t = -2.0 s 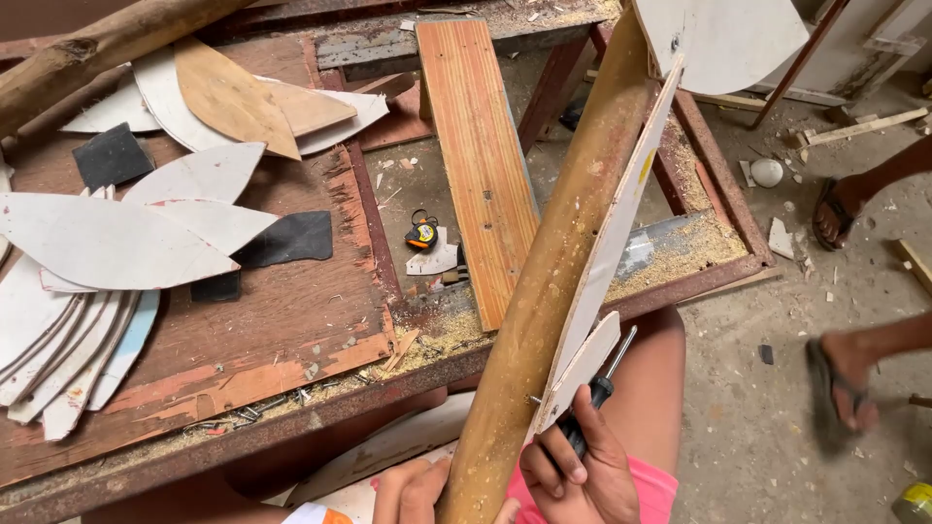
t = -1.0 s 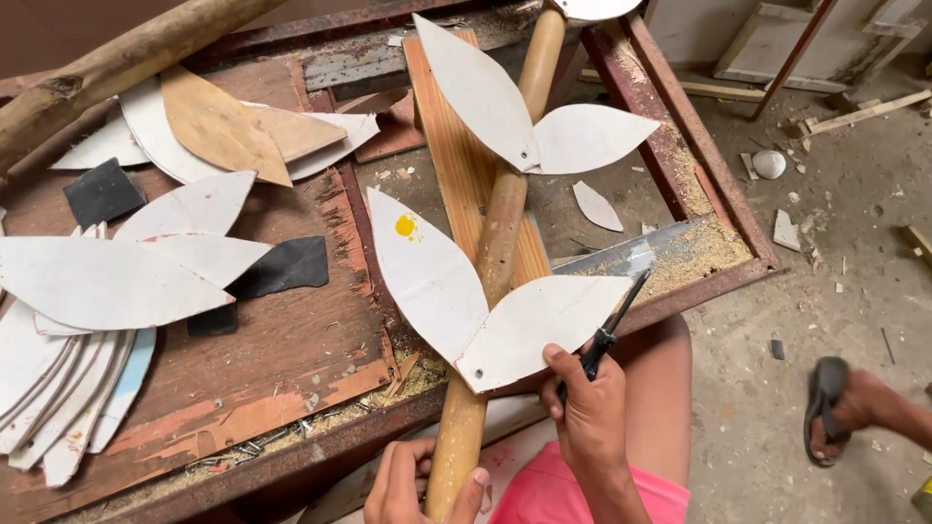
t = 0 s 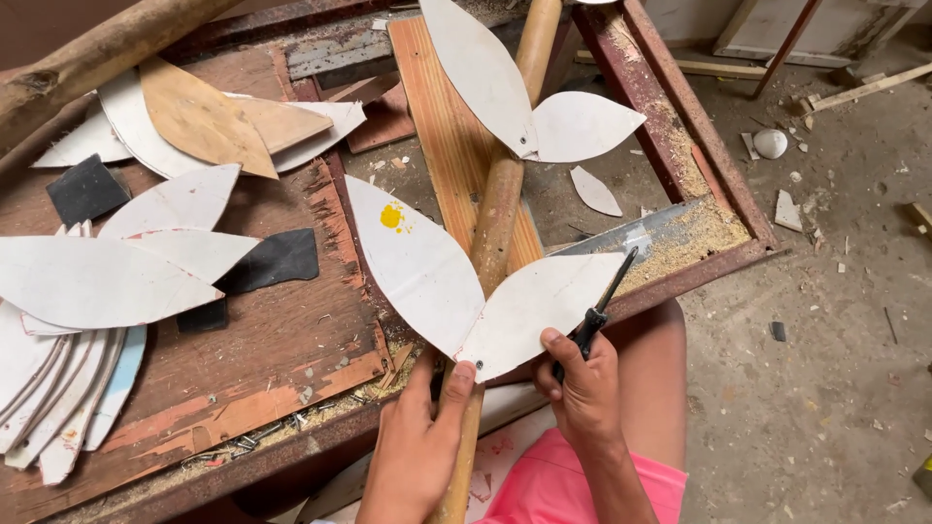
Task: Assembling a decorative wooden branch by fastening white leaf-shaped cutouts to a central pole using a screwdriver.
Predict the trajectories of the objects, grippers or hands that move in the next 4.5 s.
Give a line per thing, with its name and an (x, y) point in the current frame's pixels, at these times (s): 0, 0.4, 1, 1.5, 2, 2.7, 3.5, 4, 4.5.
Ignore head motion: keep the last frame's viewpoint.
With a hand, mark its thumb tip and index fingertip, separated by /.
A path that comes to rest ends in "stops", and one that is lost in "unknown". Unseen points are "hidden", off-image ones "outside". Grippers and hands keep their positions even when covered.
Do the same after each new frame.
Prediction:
wooden pole with attached white leaves: (499, 211) (497, 213) (495, 222) (497, 221) (494, 221) (490, 222) (494, 221) (492, 220) (482, 218)
white leaf pair with yellow spot: (484, 294) (483, 290) (480, 301) (477, 305) (478, 298) (474, 296) (479, 294) (469, 295) (461, 298)
black-handled screwdriver: (593, 320) (588, 319) (594, 315) (614, 317) (638, 372) (570, 345) (557, 336) (552, 349) (565, 383)
left hand: (463, 364)/(451, 344) (468, 362)/(462, 366) (478, 387)/(382, 329) (511, 379)/(478, 312) (513, 382)/(483, 314) (505, 387)/(480, 314) (496, 385)/(485, 314) (479, 389)/(478, 316) (494, 378)/(472, 323)
right hand: (545, 331)/(559, 348) (547, 330)/(550, 340) (548, 325)/(553, 337) (595, 320)/(584, 338) (636, 345)/(610, 399) (522, 326)/(538, 371) (522, 314)/(529, 362) (514, 322)/(519, 377) (570, 410)/(559, 371)

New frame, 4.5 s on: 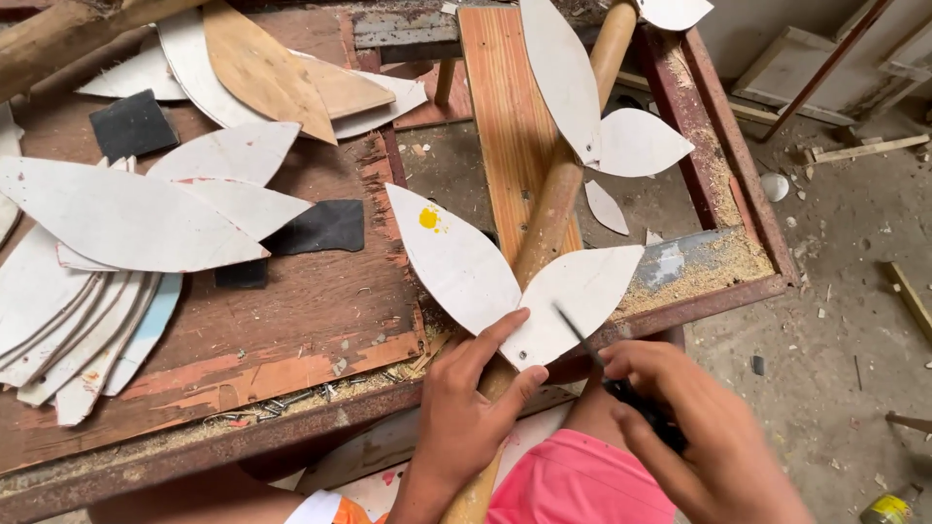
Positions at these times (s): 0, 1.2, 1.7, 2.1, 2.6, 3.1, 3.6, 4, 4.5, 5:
wooden pole with attached white leaves: (552, 213) (558, 218) (556, 220) (566, 212) (563, 228) (572, 225) stops
white leaf pair with yellow spot: (518, 288) (533, 288) (503, 276) (493, 286) (527, 297) (549, 292) stops
black-handled screwdriver: (616, 383) (600, 383) (594, 379) (587, 375) (636, 371) (615, 368) (622, 358) (613, 364) (618, 354) (612, 354)
left hand: (543, 370)/(526, 314) (545, 372)/(536, 321) (538, 370)/(530, 328) (545, 373)/(546, 348) (543, 366)/(539, 342) (552, 375)/(549, 342) stops
right hand: (619, 409)/(611, 371) (613, 435)/(637, 443) (516, 355)/(555, 362) (513, 274)/(543, 273) (689, 325)/(649, 343) (653, 392)/(627, 345) (688, 383)/(626, 329) (611, 389)/(675, 388) (597, 363)/(684, 360) (673, 360)/(652, 333)

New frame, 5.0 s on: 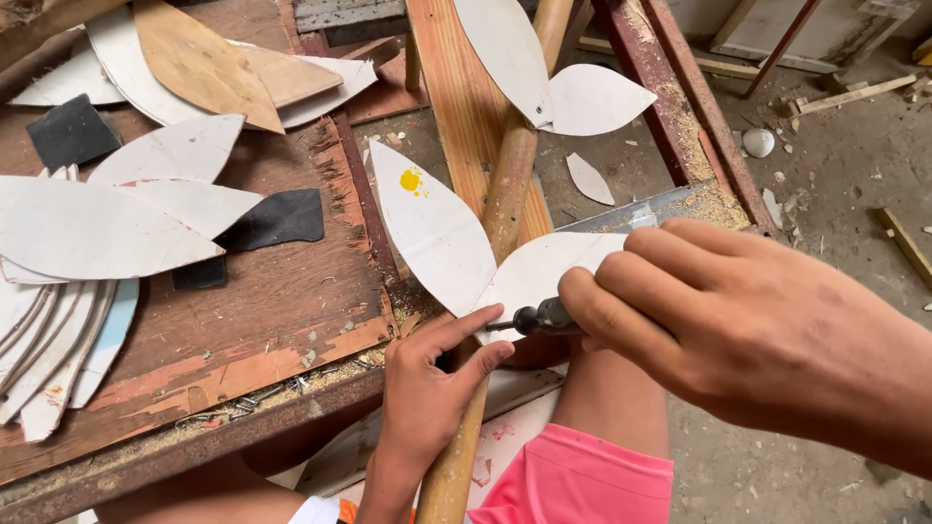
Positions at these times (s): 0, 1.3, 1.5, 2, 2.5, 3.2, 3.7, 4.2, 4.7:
black-handled screwdriver: (545, 316) (552, 313) (547, 310) (556, 315) (551, 312) (557, 301) (550, 310) (550, 303) (560, 305)
right hand: (606, 315)/(582, 290) (580, 318)/(614, 303) (547, 328)/(611, 300) (516, 292)/(627, 338) (595, 315)/(586, 271) (559, 286)/(655, 309) (634, 328)/(572, 269) (569, 308)/(620, 287) (571, 331)/(590, 247)

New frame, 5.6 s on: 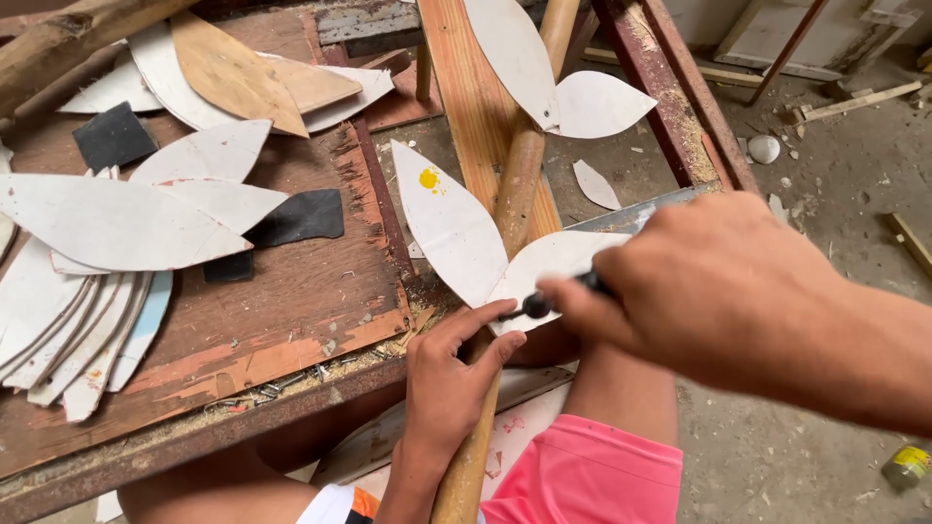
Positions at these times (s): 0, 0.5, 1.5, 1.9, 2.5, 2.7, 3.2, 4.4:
black-handled screwdriver: (558, 295) (559, 290) (558, 283) (523, 310) (542, 313) (526, 316) (561, 310) (548, 299)
left hand: (524, 334)/(518, 304) (522, 331)/(517, 301) (523, 331)/(517, 300) (520, 329)/(513, 302) (521, 336)/(485, 268) (536, 348)/(422, 254) (500, 351)/(420, 258) (477, 306)/(468, 308)
right hand: (544, 295)/(674, 341) (608, 296)/(612, 276) (560, 310)/(586, 263) (563, 289)/(590, 297) (588, 313)/(540, 282) (567, 316)/(570, 323) (554, 314)/(540, 329) (581, 301)/(576, 303)

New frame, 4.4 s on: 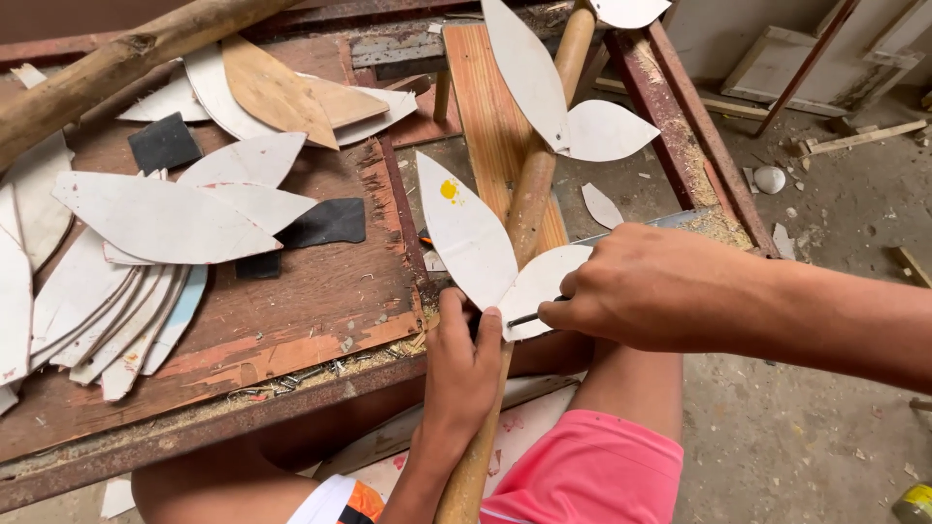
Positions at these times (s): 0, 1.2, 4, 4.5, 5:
white leaf pair with yellow spot: (514, 265) (514, 289) hidden hidden hidden
black-handled screwdriver: (558, 304) (577, 359) hidden (625, 313) (582, 315)
left hand: (492, 309)/(483, 311) (496, 449)/(500, 432) (622, 312)/(647, 302) (654, 318)/(666, 287) (608, 328)/(630, 310)
right hand: (589, 307)/(584, 308) (613, 383)/(549, 352) unknown

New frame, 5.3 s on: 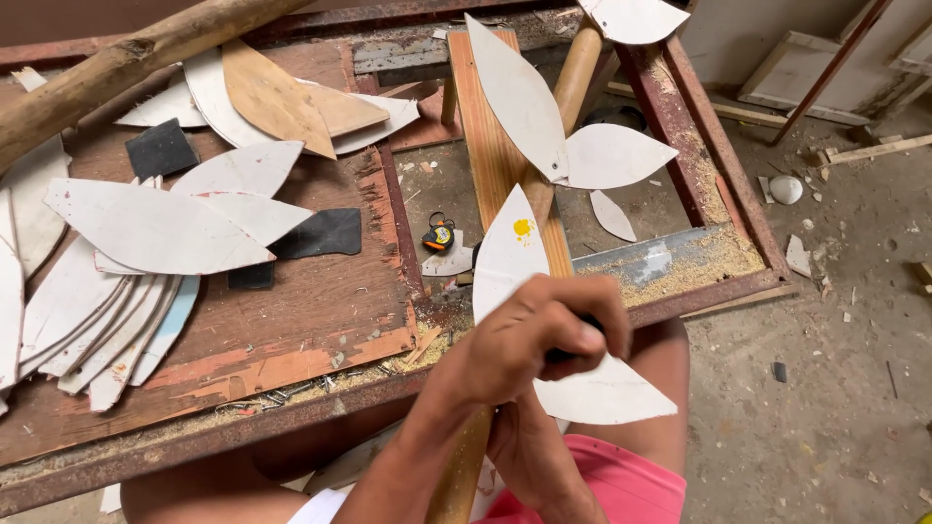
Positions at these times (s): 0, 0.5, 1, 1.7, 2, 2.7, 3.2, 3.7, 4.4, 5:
wooden pole with attached white leaves: (539, 204) (536, 199) (533, 203) (530, 213) (527, 213) (527, 212) (527, 210) (530, 207) (528, 208) (520, 205)
white leaf pair with yellow spot: (517, 279) (519, 284) (543, 326) (532, 327) (530, 327) (538, 331) (540, 330) (543, 333) (541, 333) (557, 345)
black-handled screwdriver: (571, 341) hidden hidden (467, 358) (455, 348) (460, 331) (477, 324) (492, 318) (484, 321) (500, 324)
left hand: (590, 341)/(613, 359) (635, 371)/(643, 397) (543, 347)/(562, 377) (428, 299)/(418, 325) (419, 294)/(415, 322) (482, 321)/(506, 326) (481, 320)/(520, 314) (489, 333)/(519, 299) (465, 293)/(502, 305) (497, 287)/(525, 316)
right hand: (506, 366)/(471, 357) (523, 413)/(535, 409) (496, 382)/(480, 392) (475, 376)/(452, 404) (473, 377)/(444, 417) (482, 383)/(505, 437) (484, 382)/(499, 437) (486, 383)/(481, 399) (487, 380)/(493, 431) (485, 386)/(510, 427)

